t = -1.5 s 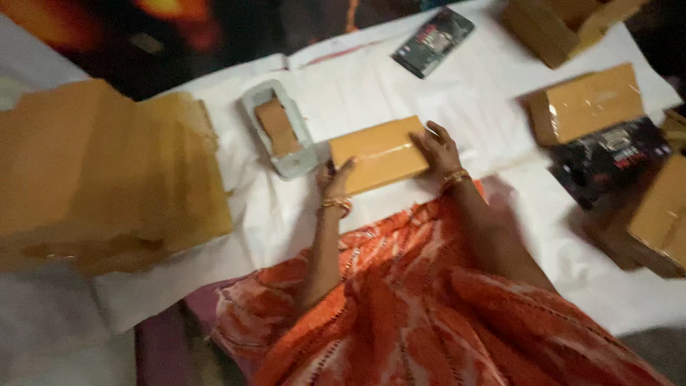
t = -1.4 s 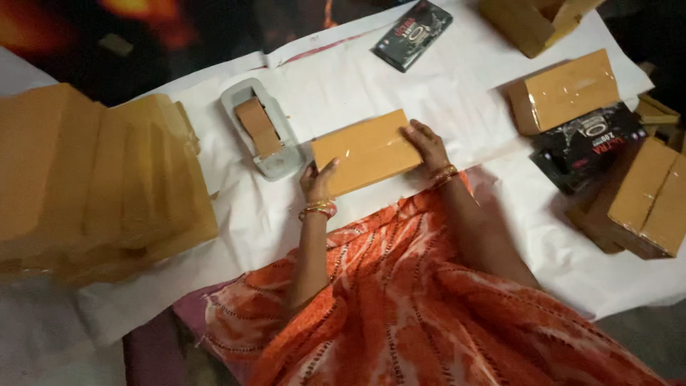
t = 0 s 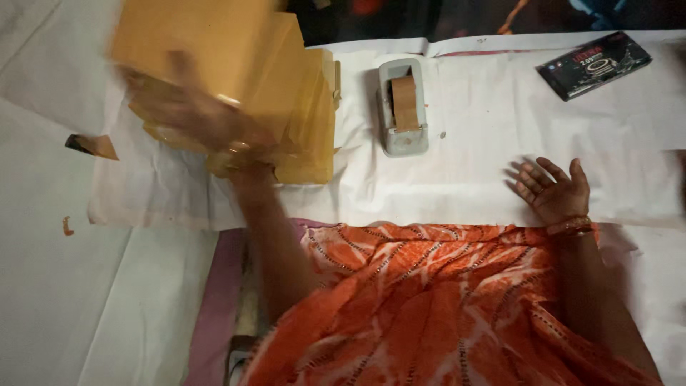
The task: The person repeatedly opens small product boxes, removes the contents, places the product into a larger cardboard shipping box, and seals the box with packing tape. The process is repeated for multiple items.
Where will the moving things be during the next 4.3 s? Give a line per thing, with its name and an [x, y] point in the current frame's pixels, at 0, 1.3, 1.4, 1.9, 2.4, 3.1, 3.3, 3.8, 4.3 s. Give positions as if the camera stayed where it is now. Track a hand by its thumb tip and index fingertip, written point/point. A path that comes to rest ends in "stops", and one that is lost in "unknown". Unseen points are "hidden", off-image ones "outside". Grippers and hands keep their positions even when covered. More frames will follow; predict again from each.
taped brown cardboard box: [191, 48] [263, 89] stops
black smartwatch box (printed lid): [594, 65] [594, 65] [594, 65] [630, 52] [556, 104] [498, 124] stops
left hand: [245, 92]/[233, 86] [480, 152]/[481, 143] [470, 155]/[471, 149] [476, 161]/[473, 154] [479, 158]/[474, 153] [478, 159]/[478, 148] [481, 153]/[484, 149] [484, 143]/[487, 140] [482, 139]/[486, 141]
right hand: [578, 159]/[539, 162] [572, 143]/[569, 145] [580, 114]/[594, 110] [573, 44]/[641, 44] [521, 132]/[569, 107] [496, 158]/[516, 130] [497, 158]/[511, 128] [499, 158]/[508, 130] [503, 160]/[506, 133]

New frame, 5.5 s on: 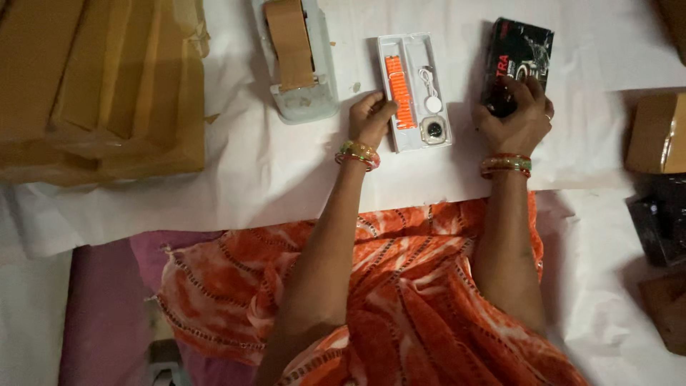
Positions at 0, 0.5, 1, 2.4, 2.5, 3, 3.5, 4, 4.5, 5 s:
black smartwatch box (printed lid): [519, 66] [513, 71] [509, 58] [410, 75] [404, 76] [406, 70] [409, 60] [405, 75] [400, 84] [404, 83]
white tray with watch and orange strap: [415, 92] [412, 84] [411, 82] [395, 94] [391, 97] [393, 90] [396, 84] hidden hidden hidden
small brown cardboard shipping box: hidden hidden hidden hidden hidden hidden hidden hidden outside [580, 11]
left hand: [396, 103]/[395, 99] [392, 103]/[389, 85] [392, 99]/[390, 86] [393, 102]/[390, 85] [391, 101]/[388, 85] [383, 89]/[387, 82] [394, 100]/[391, 82] [383, 95]/[389, 92] [395, 105]/[366, 74] [399, 104]/[369, 68]
right hand: [482, 109]/[506, 80] [473, 117]/[497, 79] [478, 106]/[501, 71] [407, 140]/[419, 78] [397, 141]/[416, 78] [391, 139]/[409, 73] [408, 114]/[419, 65] [398, 143]/[404, 77] [597, 16]/outside [643, 21]/outside

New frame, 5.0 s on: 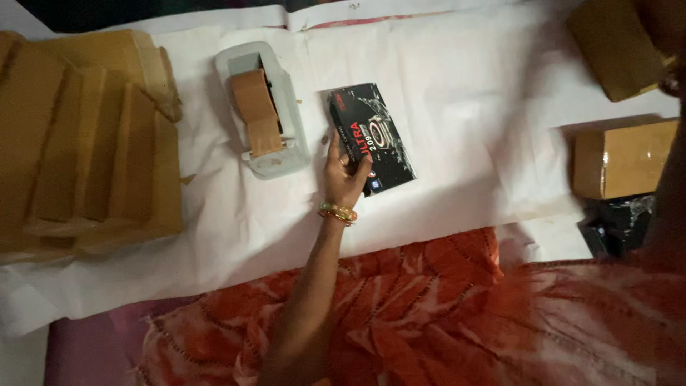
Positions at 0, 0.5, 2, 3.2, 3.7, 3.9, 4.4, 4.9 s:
black smartwatch box (printed lid): [371, 138] [354, 175] [461, 156] [416, 136] [427, 145] [433, 151] [405, 139] [425, 155]
small brown cardboard shipping box: [516, 75] [417, 107] [408, 128] [430, 129] [424, 131] [431, 134] [418, 136] [419, 145]
left hand: [368, 158]/[337, 126] [338, 199]/[316, 170] [367, 104]/[359, 82] [364, 109]/[365, 110] [405, 131]/[410, 124] [422, 153]/[424, 135] [458, 163]/[425, 115] [455, 160]/[411, 119]
right hand: [573, 74]/[582, 56] [454, 171]/[450, 162] [495, 146]/[514, 129] [435, 169]/[449, 160] [454, 162]/[461, 148] [453, 166]/[456, 148] [476, 147]/[477, 171] [475, 160]/[471, 180]

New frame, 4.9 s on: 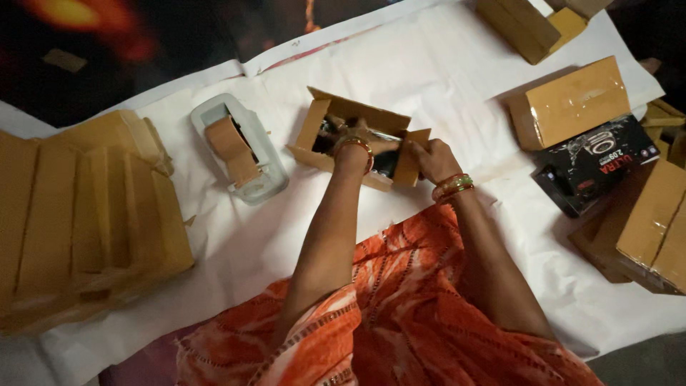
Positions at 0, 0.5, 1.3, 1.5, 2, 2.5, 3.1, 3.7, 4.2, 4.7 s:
black smartwatch box (printed lid): [370, 148] [353, 146] [348, 150] [346, 151] [347, 152] [338, 159] [338, 158] hidden hidden hidden
small brown cardboard shipping box: [361, 140] [357, 144] [354, 148] [354, 148] [354, 151] [348, 151] [343, 156] [345, 156] [336, 155] [328, 144]
left hand: [395, 145]/[351, 120] [402, 155]/[357, 125] [391, 159]/[384, 147] [393, 158]/[380, 151] [390, 171]/[369, 139] [383, 182]/[383, 156] [335, 175]/[295, 132] [326, 166]/[303, 129] [355, 177]/[333, 143] [351, 168]/[331, 135]
right hand: [411, 141]/[416, 160] [410, 152]/[422, 174] [407, 157]/[419, 177] [408, 159]/[417, 177] [411, 166]/[411, 167] [414, 151]/[402, 151] [385, 167]/[379, 148] [363, 183]/[373, 144] [353, 180]/[360, 146] [356, 139]/[360, 117]

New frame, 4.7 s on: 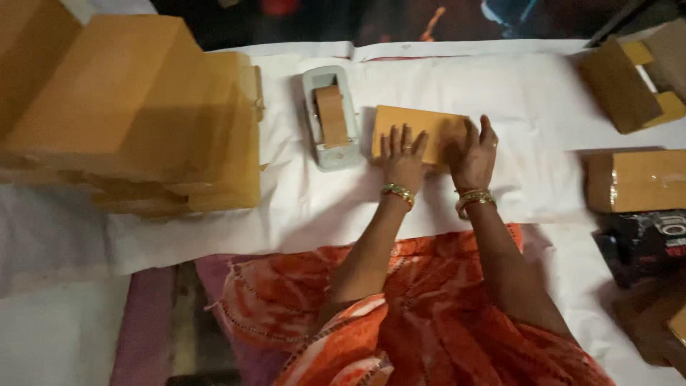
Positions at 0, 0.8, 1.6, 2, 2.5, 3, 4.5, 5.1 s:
small brown cardboard shipping box: [420, 137] [434, 134] [424, 135] [428, 139] [423, 134] [424, 137] [436, 144] [438, 150]
strip of brown packing tape: hidden [355, 130] [342, 157] [386, 142] [434, 127] [436, 137] [447, 146] hidden
left hand: [430, 166]/[423, 131] [420, 164]/[421, 130] [434, 164]/[425, 125] [429, 162]/[416, 128] [428, 170]/[410, 119] [426, 170]/[411, 120] [409, 143]/[386, 124] [392, 167]/[406, 154]
right hand: [451, 139]/[462, 120] [370, 143]/[385, 126] [343, 159]/[354, 149] [384, 149]/[391, 131] [438, 127]/[442, 121] [442, 132]/[477, 100] [473, 133]/[475, 133] [499, 155]/[489, 145]

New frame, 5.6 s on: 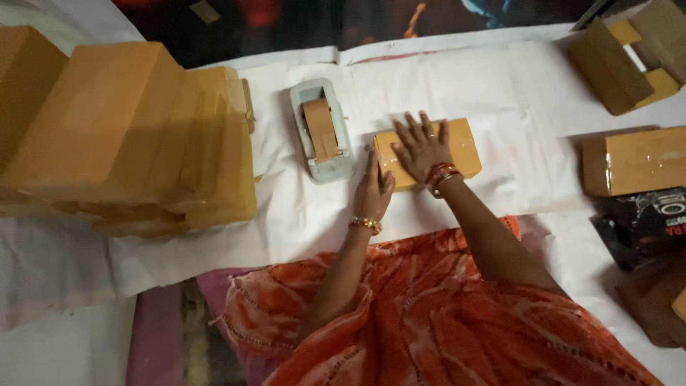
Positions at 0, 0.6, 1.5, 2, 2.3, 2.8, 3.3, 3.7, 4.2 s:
small brown cardboard shipping box: [427, 154] [427, 159] [434, 162] [436, 158] [435, 160] [633, 142] outside outside outside
black smartwatch box: hidden hidden hidden [664, 236] [664, 236] [664, 236] [664, 236] [621, 222] [560, 168]
left hand: [391, 173]/[370, 143] [392, 170]/[377, 149] [391, 165]/[379, 150] [393, 166]/[381, 151] [393, 164]/[381, 150] [384, 172]/[374, 160] [388, 177]/[378, 164] [392, 176]/[382, 161] [398, 172]/[392, 164]
right hand: [396, 145]/[397, 119] [462, 137]/[475, 123] [469, 163]/[480, 140] [482, 156]/[484, 140] [476, 156]/[483, 144] [678, 192]/[677, 179] outside [589, 225]/[625, 240] [557, 160]/[570, 152]

